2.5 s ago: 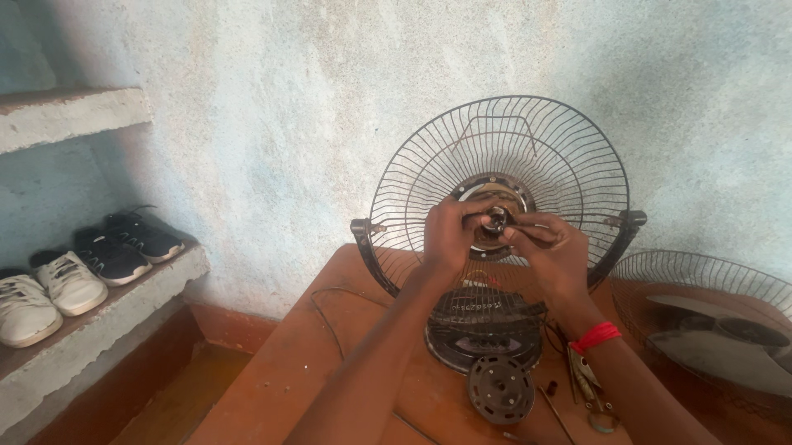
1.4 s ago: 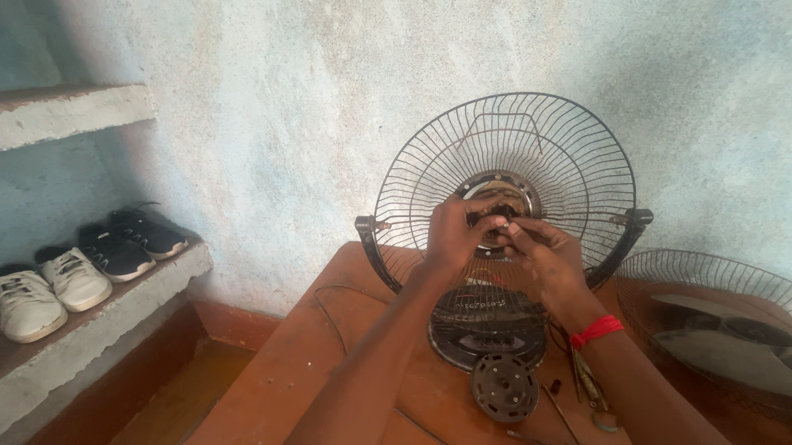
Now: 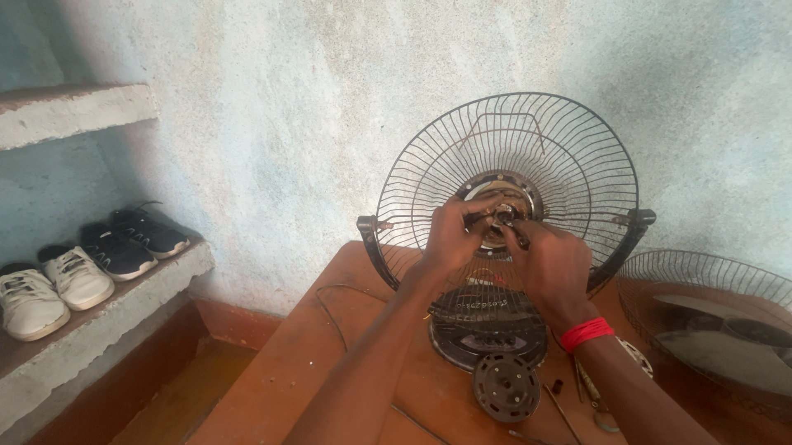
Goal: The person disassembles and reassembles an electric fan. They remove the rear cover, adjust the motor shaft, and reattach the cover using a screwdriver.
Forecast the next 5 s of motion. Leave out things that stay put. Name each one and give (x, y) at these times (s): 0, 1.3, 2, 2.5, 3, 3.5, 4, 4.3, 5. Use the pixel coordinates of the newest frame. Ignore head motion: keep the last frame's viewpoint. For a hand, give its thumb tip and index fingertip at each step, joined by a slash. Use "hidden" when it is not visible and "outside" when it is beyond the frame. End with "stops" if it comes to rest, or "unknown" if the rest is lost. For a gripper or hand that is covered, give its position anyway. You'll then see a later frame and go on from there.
left hand: (489, 222)/(503, 197) (484, 222)/(500, 197) (492, 235)/(509, 210) (493, 234)/(503, 222) (495, 231)/(503, 212) (444, 188)/(444, 149) (412, 169)/(405, 166) (421, 176)/(411, 198) (421, 175)/(413, 197)

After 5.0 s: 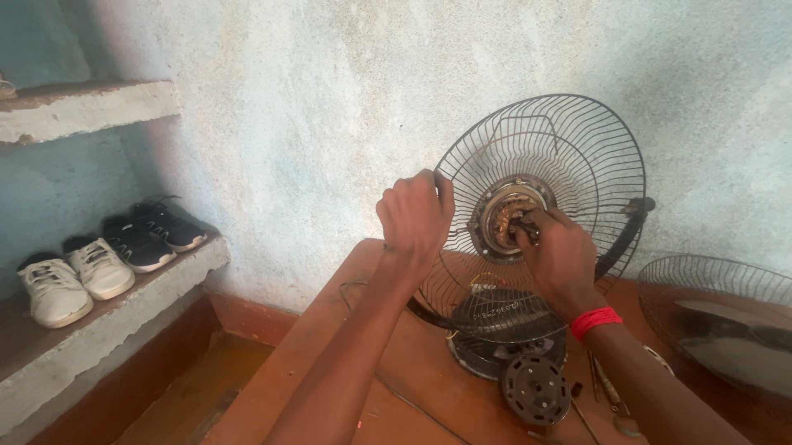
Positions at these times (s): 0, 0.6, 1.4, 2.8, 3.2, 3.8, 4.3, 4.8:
right hand: (521, 233)/(527, 222) (532, 245)/(540, 228) (531, 244)/(542, 224) (525, 241)/(540, 228) (522, 231)/(536, 233) (524, 239)/(537, 223) (518, 236)/(545, 237) (517, 231)/(542, 257)

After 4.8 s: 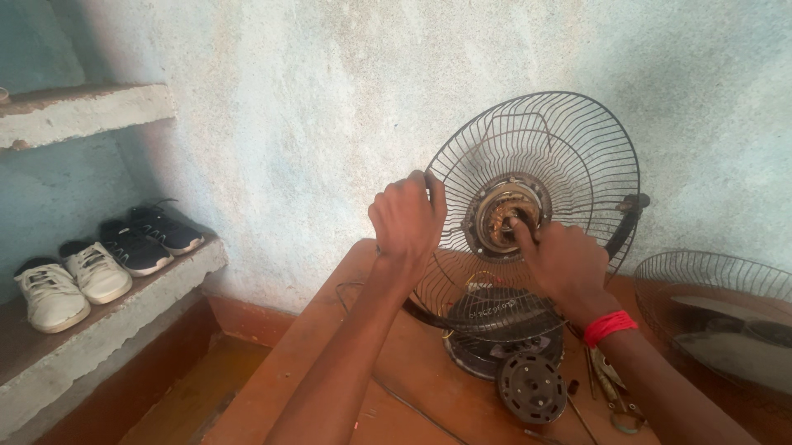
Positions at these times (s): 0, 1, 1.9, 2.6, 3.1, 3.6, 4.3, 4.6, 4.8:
right hand: (513, 229)/(538, 254) (519, 232)/(537, 237) (519, 242)/(535, 226) (514, 235)/(540, 235) (518, 229)/(535, 235) (516, 235)/(535, 218) (530, 245)/(534, 245) (516, 227)/(541, 250) (515, 230)/(543, 257)

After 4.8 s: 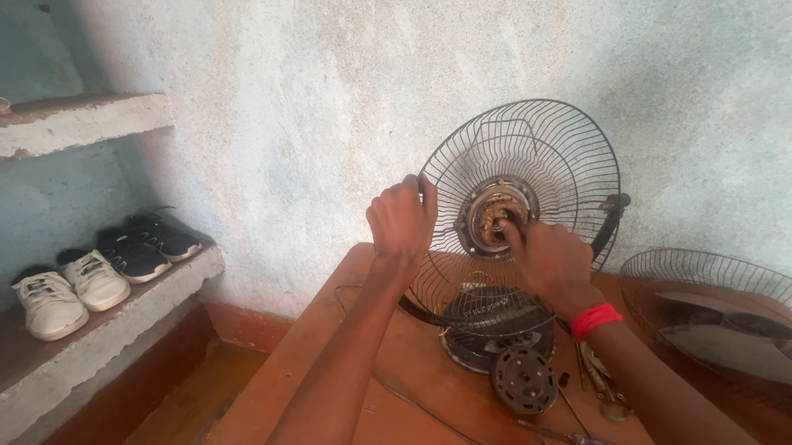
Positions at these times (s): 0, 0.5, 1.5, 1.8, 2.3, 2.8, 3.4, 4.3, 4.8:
left hand: (423, 177)/(418, 204) (427, 201)/(411, 148) (410, 202)/(414, 170) (405, 202)/(411, 170) (407, 202)/(411, 168) (407, 199)/(409, 165) (504, 245)/(513, 229) (502, 247)/(506, 230) (493, 232)/(497, 214)
right hand: (505, 229)/(531, 254) (511, 237)/(520, 236) (505, 223)/(521, 245) (504, 235)/(524, 242) (500, 238)/(520, 226) (507, 235)/(523, 230) (515, 236)/(516, 239) (510, 236)/(518, 244) (511, 241)/(519, 225)

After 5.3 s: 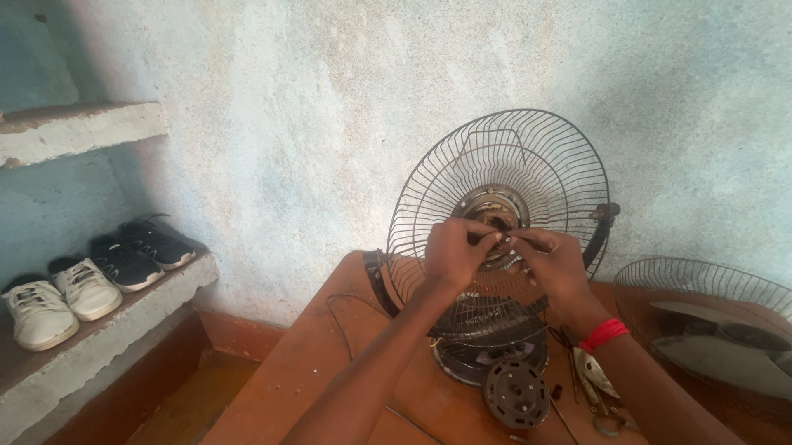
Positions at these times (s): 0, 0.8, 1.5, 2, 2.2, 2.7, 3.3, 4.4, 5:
left hand: (498, 237)/(497, 232) (500, 239)/(497, 236) (500, 241)/(502, 232) (491, 243)/(505, 234) (494, 243)/(507, 234) (491, 247)/(512, 236) (498, 249)/(508, 235) (499, 248)/(503, 232) (485, 251)/(503, 237)

